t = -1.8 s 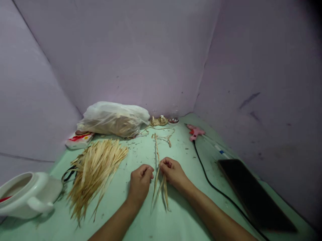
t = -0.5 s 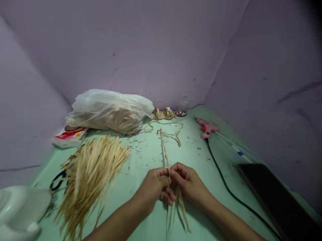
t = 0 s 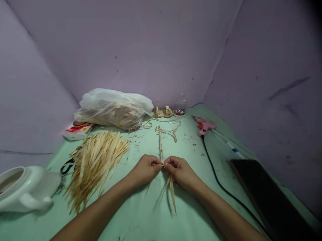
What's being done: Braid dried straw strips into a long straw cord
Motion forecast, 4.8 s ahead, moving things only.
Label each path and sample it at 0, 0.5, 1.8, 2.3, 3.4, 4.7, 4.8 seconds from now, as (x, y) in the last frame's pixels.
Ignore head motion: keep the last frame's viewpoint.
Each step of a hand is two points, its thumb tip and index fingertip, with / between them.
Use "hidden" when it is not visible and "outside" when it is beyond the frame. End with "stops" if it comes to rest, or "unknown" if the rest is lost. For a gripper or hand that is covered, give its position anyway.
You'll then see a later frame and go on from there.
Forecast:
braided straw cord: (162, 155) (160, 155) (158, 160) stops
dried straw strip: hidden hidden hidden hidden hidden (100, 145) (98, 156)
left hand: (162, 168)/(163, 172) (159, 162)/(160, 157) (160, 172)/(160, 173) (155, 172)/(156, 175) (110, 153)/(114, 154) (75, 124)/(75, 126) (94, 134)/(93, 136)
right hand: (162, 164)/(165, 169) (161, 165)/(164, 169) (162, 177)/(161, 179) (158, 169)/(161, 171) (155, 168)/(160, 173) stops

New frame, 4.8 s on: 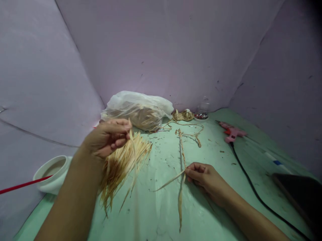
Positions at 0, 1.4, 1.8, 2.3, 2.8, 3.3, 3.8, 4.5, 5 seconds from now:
dried straw strip: (134, 150) (183, 194) (195, 212) (194, 212) (185, 212) (185, 214) (190, 215) (196, 215) (195, 217)
left hand: (132, 129)/(130, 131) (189, 174)/(189, 178) (185, 177)/(185, 180) (185, 176)/(184, 177) (185, 171)/(187, 177) (183, 171)/(186, 177) (195, 196)/(195, 194) (187, 173)/(187, 175) (186, 171)/(183, 178)
right hand: (182, 169)/(188, 175) (186, 171)/(188, 174) (187, 171)/(190, 173) (188, 172)/(189, 173) (187, 169)/(188, 174) (187, 169)/(188, 174) (187, 168)/(191, 175) (186, 170)/(190, 175) (192, 171)/(190, 175)

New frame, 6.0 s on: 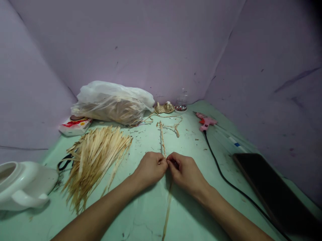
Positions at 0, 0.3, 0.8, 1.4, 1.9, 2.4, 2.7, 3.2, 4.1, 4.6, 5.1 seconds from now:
dried straw strip: (169, 204) (178, 207) hidden hidden hidden hidden hidden hidden hidden hidden hidden
right hand: (170, 163)/(167, 166) (171, 166)/(169, 170) (166, 180)/(163, 182) (166, 158)/(163, 157) (161, 161)/(164, 163) (161, 161)/(164, 164) (160, 161)/(164, 165) (168, 164)/(163, 167) (164, 176)/(168, 184) (160, 165)/(164, 166) (163, 166)/(165, 166)

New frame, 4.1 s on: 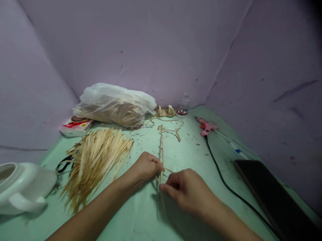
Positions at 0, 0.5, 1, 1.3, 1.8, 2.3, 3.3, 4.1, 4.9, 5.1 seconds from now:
left hand: (163, 171)/(163, 172) (160, 171)/(161, 175) (165, 190)/(170, 185) unknown
right hand: (166, 182)/(170, 190) (163, 170)/(166, 171) (165, 171)/(167, 172) (165, 170)/(168, 171) (164, 167)/(168, 171) (164, 168)/(167, 171) (168, 192)/(166, 194) (166, 172)/(169, 172) stops

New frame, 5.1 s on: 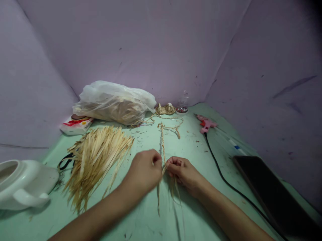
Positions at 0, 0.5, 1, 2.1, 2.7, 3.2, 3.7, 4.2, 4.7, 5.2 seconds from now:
left hand: (163, 168)/(164, 167) (164, 168)/(162, 172) (156, 170)/(155, 176) (161, 173)/(161, 174) (163, 171)/(165, 162) (166, 167)/(162, 170) (164, 170)/(165, 171) (164, 169)/(163, 169) (164, 168)/(162, 171) (163, 170)/(163, 172)
right hand: (165, 166)/(168, 169) (165, 166)/(167, 170) (162, 165)/(169, 170) (163, 166)/(167, 168) (163, 165)/(167, 169) (164, 165)/(166, 169) (169, 170)/(169, 176) (168, 168)/(171, 175) (162, 168)/(166, 171) (160, 165)/(163, 170)

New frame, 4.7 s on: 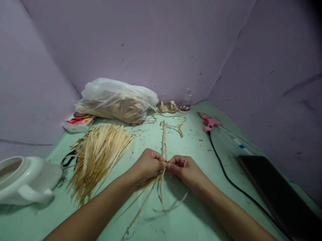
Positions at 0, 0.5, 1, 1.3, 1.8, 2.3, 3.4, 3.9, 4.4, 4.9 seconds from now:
left hand: (166, 166)/(165, 169) (166, 168)/(165, 170) (165, 169)/(164, 174) (162, 168)/(162, 171) (164, 169)/(164, 176) (164, 167)/(164, 173) (170, 165)/(168, 166) (174, 163)/(169, 169) (170, 168)/(170, 171) (171, 167)/(170, 170)
right hand: (165, 166)/(169, 170) (163, 164)/(165, 168) (164, 164)/(165, 167) (164, 165)/(166, 168) (167, 165)/(168, 167) (167, 162)/(170, 166) (168, 163)/(168, 163) (168, 164)/(170, 165) (174, 170)/(173, 176) (175, 178)/(170, 178)

